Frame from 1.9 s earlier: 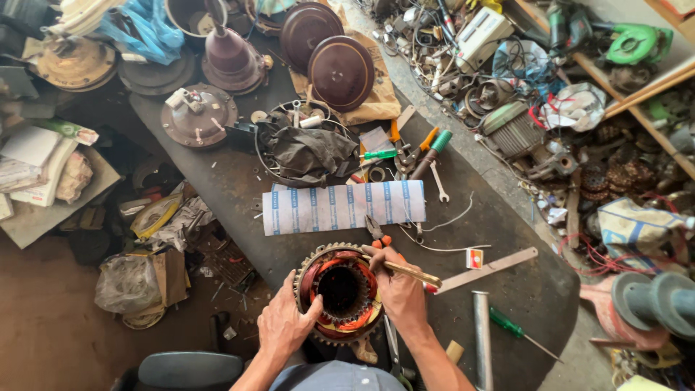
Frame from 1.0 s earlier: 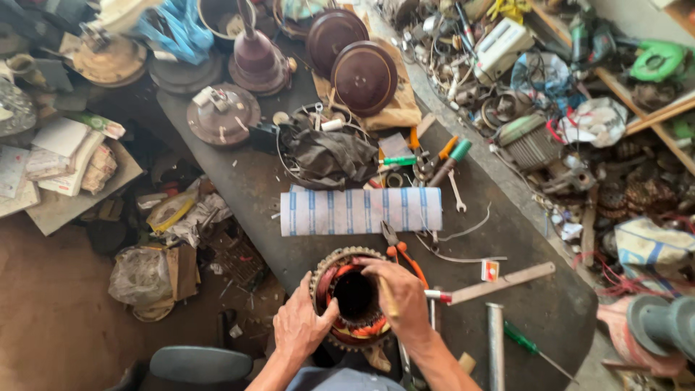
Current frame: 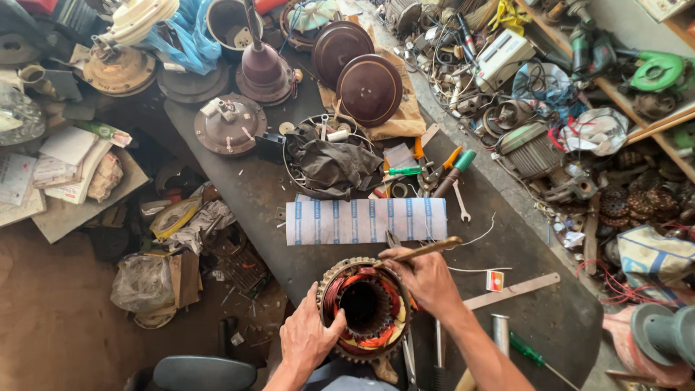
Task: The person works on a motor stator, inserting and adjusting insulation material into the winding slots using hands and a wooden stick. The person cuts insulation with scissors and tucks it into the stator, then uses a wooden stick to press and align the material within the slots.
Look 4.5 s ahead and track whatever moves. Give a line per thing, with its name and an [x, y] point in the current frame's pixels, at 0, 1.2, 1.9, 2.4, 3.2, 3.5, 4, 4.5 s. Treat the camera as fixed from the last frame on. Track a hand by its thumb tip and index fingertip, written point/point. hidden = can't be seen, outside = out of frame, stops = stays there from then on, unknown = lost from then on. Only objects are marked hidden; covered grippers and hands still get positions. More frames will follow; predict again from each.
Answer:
thin wooden stick: [421, 251] [430, 291] [414, 294] [443, 286] [441, 315] [448, 303] [440, 276] [434, 271]
right hand: [388, 261]/[384, 254] [391, 278]/[386, 268] [375, 286]/[368, 274] [397, 279]/[388, 266] [417, 297]/[406, 288] [417, 286]/[404, 280] [411, 274]/[400, 266] [399, 273]/[390, 267]

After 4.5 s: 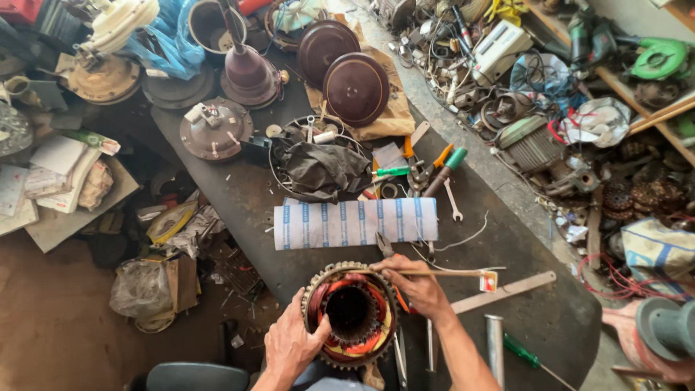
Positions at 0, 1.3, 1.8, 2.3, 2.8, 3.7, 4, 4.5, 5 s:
thin wooden stick: [421, 273] [432, 292] [421, 317] [424, 303] [437, 342] [440, 266] [413, 250] [429, 253] [408, 279]
right hand: [386, 276]/[376, 269] [421, 296]/[417, 290] [413, 303]/[410, 295] [413, 302]/[410, 293] [418, 328]/[420, 322] [435, 261]/[429, 275] [409, 250]/[413, 247] [414, 248]/[411, 264] [395, 278]/[395, 275]

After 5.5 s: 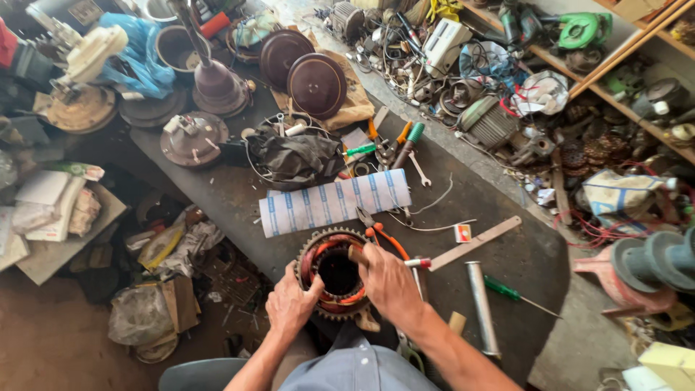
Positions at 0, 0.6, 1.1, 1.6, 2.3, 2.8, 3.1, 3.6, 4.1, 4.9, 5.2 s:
thin wooden stick: [358, 256] [382, 297] [402, 331] [392, 345] [382, 347] [351, 351] [354, 343] [354, 343] [372, 356] [371, 329] [383, 324]
round motor stator with copper windings: [338, 273] [339, 272] [340, 271] [343, 274] [341, 281] [347, 273] [347, 271] [353, 267] [355, 265] [355, 266] [352, 269]
left hand: [319, 277]/[293, 261] [320, 276]/[295, 261] [322, 276]/[294, 261] [324, 260]/[306, 219] [355, 275]/[380, 234] [348, 275]/[384, 252] stops
right hand: [365, 257]/[373, 260] [360, 269]/[371, 267] [387, 326]/[388, 318] [392, 326]/[394, 299] [381, 353]/[386, 330] [343, 363]/[357, 348] [348, 346]/[363, 333] [347, 346]/[360, 333] [369, 332]/[376, 318] [360, 319]/[372, 308] [376, 321]/[378, 307]

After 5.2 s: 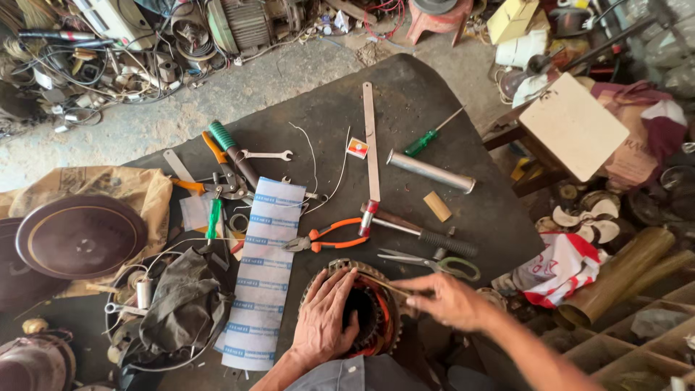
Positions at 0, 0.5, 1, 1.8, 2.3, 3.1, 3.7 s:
thin wooden stick: [413, 292] [409, 286] [404, 277] [405, 286] [404, 283] [421, 305] [425, 315]
right hand: [409, 300]/[394, 285] [416, 293]/[400, 277] [405, 284]/[380, 271] [402, 300]/[383, 282] [397, 288]/[379, 276] [406, 306]/[394, 284] [424, 320]/[412, 298]

